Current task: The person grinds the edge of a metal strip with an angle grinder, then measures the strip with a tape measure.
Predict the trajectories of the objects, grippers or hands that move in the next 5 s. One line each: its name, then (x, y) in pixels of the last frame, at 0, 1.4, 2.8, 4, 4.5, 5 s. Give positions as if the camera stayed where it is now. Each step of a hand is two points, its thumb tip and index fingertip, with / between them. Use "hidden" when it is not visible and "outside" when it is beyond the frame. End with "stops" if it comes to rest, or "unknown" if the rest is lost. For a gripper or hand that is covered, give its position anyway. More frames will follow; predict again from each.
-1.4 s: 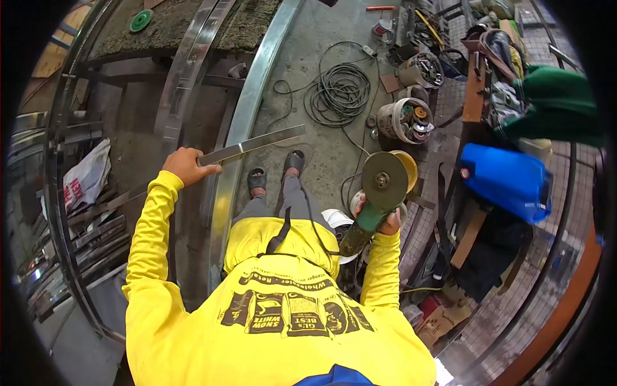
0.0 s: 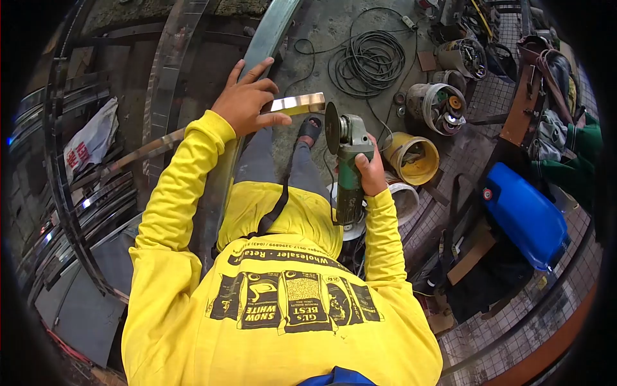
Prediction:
green angle grinder: (350, 166) (349, 157) (348, 147) (350, 152) (352, 156) (355, 138)
long shiny metal strip: (188, 133) (179, 130) (171, 132) (169, 132) (178, 136) (180, 133)
left hand: (287, 122)/(263, 107) (281, 111)/(270, 95) (281, 112)/(272, 94) (283, 109)/(269, 90) (288, 112)/(268, 95) (286, 111)/(272, 91)
right hand: (360, 157)/(357, 133) (359, 150)/(356, 123) (357, 138)/(355, 112) (361, 145)/(356, 123) (361, 149)/(358, 125) (363, 135)/(362, 113)

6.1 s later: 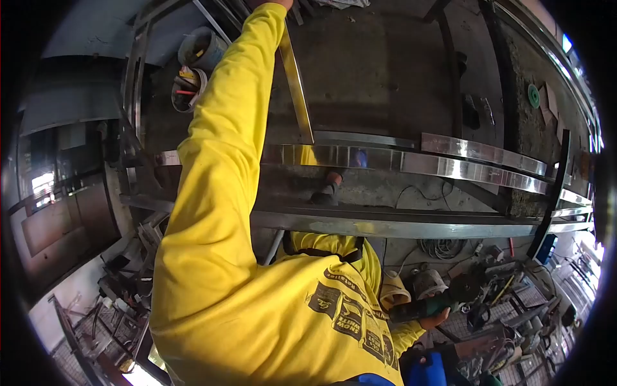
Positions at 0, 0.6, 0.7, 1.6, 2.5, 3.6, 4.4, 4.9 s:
green angle grinder: (436, 303) (427, 303) (425, 303) (419, 303) (417, 305) (399, 288) (341, 260) (342, 257)
long shiny metal strip: (285, 43) (293, 31) (294, 30) (298, 45) (301, 52) (250, 57) (200, 65) (208, 51)
left hand: outside (299, 10)/(285, 6) (301, 12)/(286, 8) (303, 10)/(289, 7) (300, 12)/(286, 9) (257, 34)/(250, 32) (202, 52)/(194, 52) (211, 48)/(202, 46)
right hand: (448, 311)/(443, 294) (443, 313)/(438, 296) (439, 312)/(432, 294) (435, 311)/(427, 292) (434, 312)/(426, 293) (410, 293)/(409, 283) (357, 262)/(352, 246) (359, 258)/(356, 241)

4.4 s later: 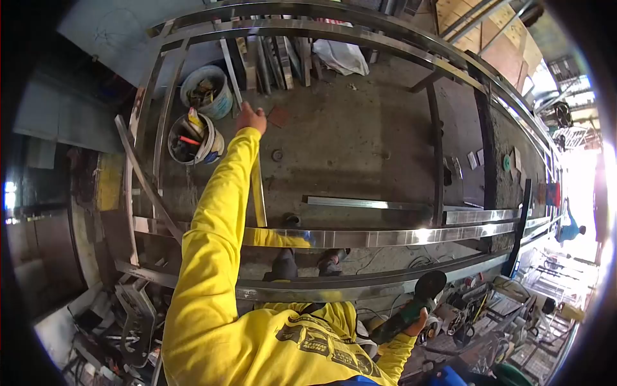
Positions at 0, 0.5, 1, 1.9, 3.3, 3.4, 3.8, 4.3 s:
long shiny metal strip: (252, 121) (269, 109) (264, 109) (240, 104) (241, 107) (241, 107) (242, 106) (216, 114)
left hand: (260, 107)/(244, 102) (277, 108)/(260, 99) (274, 105)/(258, 96) (249, 105)/(232, 97) (249, 103)/(233, 96) (249, 104)/(234, 96) (248, 105)/(234, 99) (230, 102)/(223, 90)
right hand: (425, 309)/(415, 299) (426, 305)/(415, 295) (424, 310)/(415, 299) (427, 305)/(416, 295) (421, 298)/(408, 290) (419, 298)/(407, 289) (420, 298)/(408, 290) (417, 309)/(413, 299)

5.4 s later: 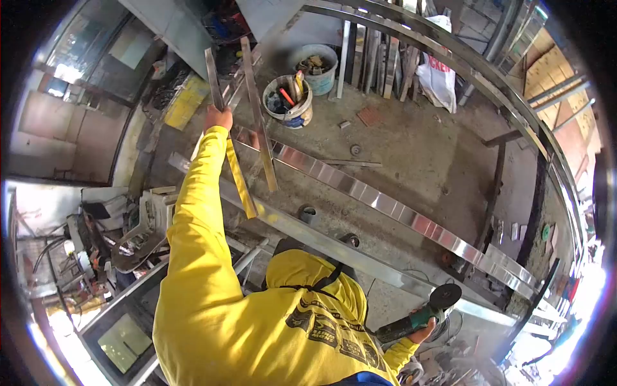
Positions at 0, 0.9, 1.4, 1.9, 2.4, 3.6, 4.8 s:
green angle grinder: (419, 318) (337, 270) (246, 265) (266, 239) (271, 246) (284, 262) (280, 248)
long shiny metal strip: (225, 130) (249, 145) (249, 145) (249, 145) (249, 145) (249, 145) hidden
short shiny metal strip: (349, 162) (349, 162) (349, 162) (349, 162) (329, 154) (161, 221) (245, 147)
left hand: (226, 105)/(212, 105) (193, 216)/(204, 218) (270, 264)/(275, 258) (277, 241)/(274, 243) (274, 246)/(280, 247) (285, 257)/(288, 256) (275, 237)/(282, 238)
right hand: (434, 319)/(427, 307) (336, 267)/(343, 233) (234, 270)/(237, 237) (269, 219)/(275, 217) (320, 172)/(323, 163) (172, 241)/(168, 223) (215, 181)/(219, 167)

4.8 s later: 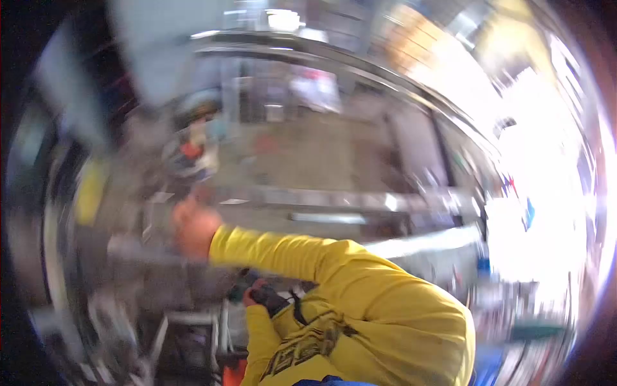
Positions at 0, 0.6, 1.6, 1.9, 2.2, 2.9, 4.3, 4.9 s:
green angle grinder: (256, 291) (307, 284) (354, 295) (416, 297) (475, 255) (515, 265) (503, 236) (498, 225)
short shiny metal strip: (200, 198) (436, 262) (475, 263) (488, 263) hidden hidden hidden hidden
left hand: (246, 285)/(252, 282) (302, 271)/(308, 273) (352, 284)/(351, 282) (418, 295)/(410, 288) (469, 268)/(463, 256) (502, 219)/(503, 211) (457, 202)/(456, 198) (479, 205)/(476, 197)
right hand: (187, 243)/(183, 227) (406, 266)/(408, 260) (452, 270)/(451, 266) (470, 271)/(466, 269) (482, 261)/(479, 247) (514, 264)/(513, 264) (504, 237)/(501, 234) (500, 224)/(496, 224)

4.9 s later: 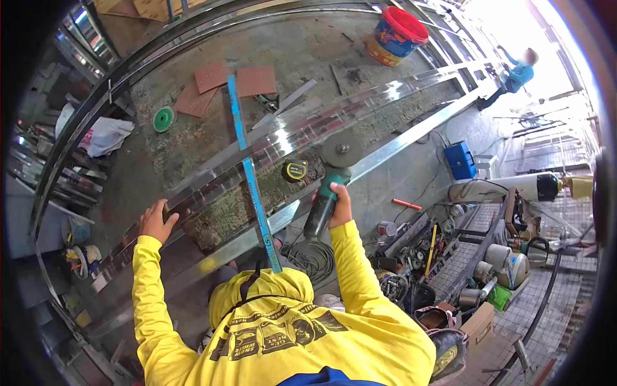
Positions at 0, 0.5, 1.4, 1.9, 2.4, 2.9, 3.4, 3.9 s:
green angle grinder: (332, 188) (333, 194) (182, 289) (153, 232) (199, 105) (198, 114) stops
left hand: (175, 216)/(165, 202) (185, 217)/(170, 203) (194, 333)/(197, 303) (150, 295)/(150, 274) (156, 282)/(154, 275) (159, 259)/(158, 254) (167, 260)/(165, 256) (170, 269)/(166, 264)
right hand: (334, 183)/(323, 186) (346, 194)/(320, 191) (176, 304)/(173, 269) (144, 225)/(147, 218) (185, 110)/(201, 105) (188, 124)/(205, 113) (300, 134)/(307, 137) (274, 138)/(280, 138)

